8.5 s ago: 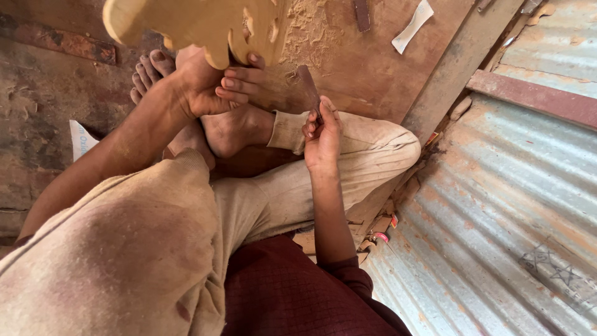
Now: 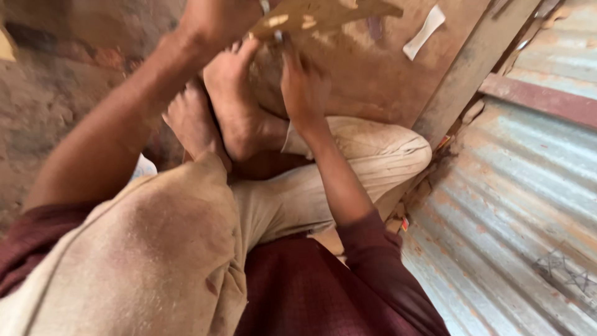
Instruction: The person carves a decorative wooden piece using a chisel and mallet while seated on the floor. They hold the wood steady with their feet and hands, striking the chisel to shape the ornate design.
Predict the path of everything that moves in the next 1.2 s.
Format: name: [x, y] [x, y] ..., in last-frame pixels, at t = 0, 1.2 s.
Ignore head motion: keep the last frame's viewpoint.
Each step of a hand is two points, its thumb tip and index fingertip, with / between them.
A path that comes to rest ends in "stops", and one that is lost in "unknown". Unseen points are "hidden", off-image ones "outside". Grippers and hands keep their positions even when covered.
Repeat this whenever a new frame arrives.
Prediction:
carved wooden piece: [317, 14] [322, 32]
left hand: [264, 1]/[262, 15] [292, 56]/[306, 56]
right hand: [294, 67]/[289, 45] [324, 98]/[327, 100]

